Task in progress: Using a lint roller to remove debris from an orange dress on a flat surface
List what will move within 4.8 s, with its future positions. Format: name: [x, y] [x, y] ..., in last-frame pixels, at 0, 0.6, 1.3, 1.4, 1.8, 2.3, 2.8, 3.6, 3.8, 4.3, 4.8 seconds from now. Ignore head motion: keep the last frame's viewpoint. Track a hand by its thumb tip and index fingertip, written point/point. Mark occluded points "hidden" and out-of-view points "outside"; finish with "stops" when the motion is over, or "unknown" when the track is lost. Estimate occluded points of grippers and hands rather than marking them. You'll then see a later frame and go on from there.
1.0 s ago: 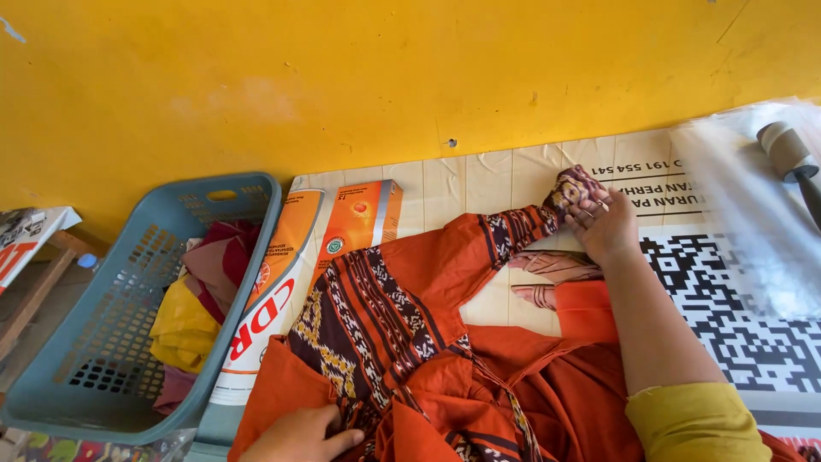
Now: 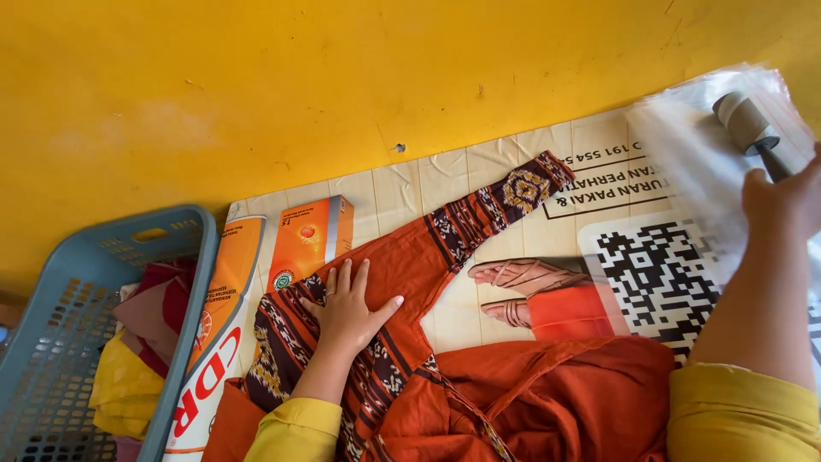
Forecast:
orange patterned dress: [430, 366] [429, 367] [430, 362] [428, 360] [427, 353] [426, 354] [425, 357] [404, 383] [400, 382] [404, 375] [395, 379]
lint roller: [757, 136] [674, 129] [655, 148] [667, 147] [665, 144] [643, 149] [557, 167] [404, 286] [498, 199] [443, 223] [379, 308]
stack of clear plastic bags: [731, 180] [731, 180] [731, 180] [731, 180] [770, 162] [776, 170] [723, 196] [661, 218] stops
left hand: [401, 297]/[366, 259] [388, 287]/[362, 262] [387, 288]/[362, 261] [386, 288]/[361, 261] [385, 287]/[361, 261] [385, 288]/[361, 260] [384, 286]/[359, 262] [358, 317]/[323, 289] [356, 317]/[320, 287] [340, 303]/[323, 281] [326, 297]/[319, 279]
right hand: [753, 170]/[813, 152] [679, 170]/[707, 186] [685, 186]/[722, 176] [688, 183]/[729, 184] [723, 179]/[739, 173] [690, 189]/[709, 187] [599, 208]/[614, 197] [446, 304]/[429, 288] [511, 232]/[501, 219] [471, 253]/[465, 241] [435, 323]/[418, 304]

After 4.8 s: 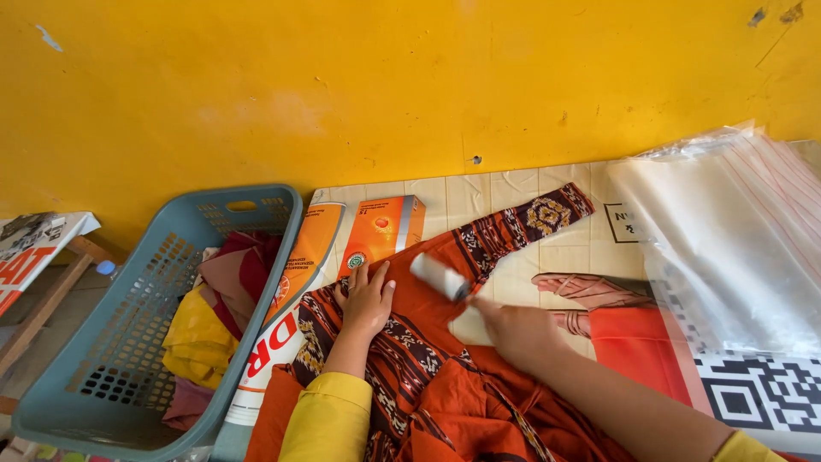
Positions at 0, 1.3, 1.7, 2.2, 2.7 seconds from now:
lint roller: [453, 286] [459, 271] [512, 226] [556, 214] [480, 240]
left hand: [392, 278]/[387, 262] [394, 279]/[385, 260] [393, 279]/[383, 261] [355, 276]/[356, 268] [352, 275]/[356, 271]
right hand: [493, 316]/[478, 298] [488, 300]/[484, 293] [530, 270]/[526, 258] [554, 252]/[552, 242] [494, 276]/[491, 264]

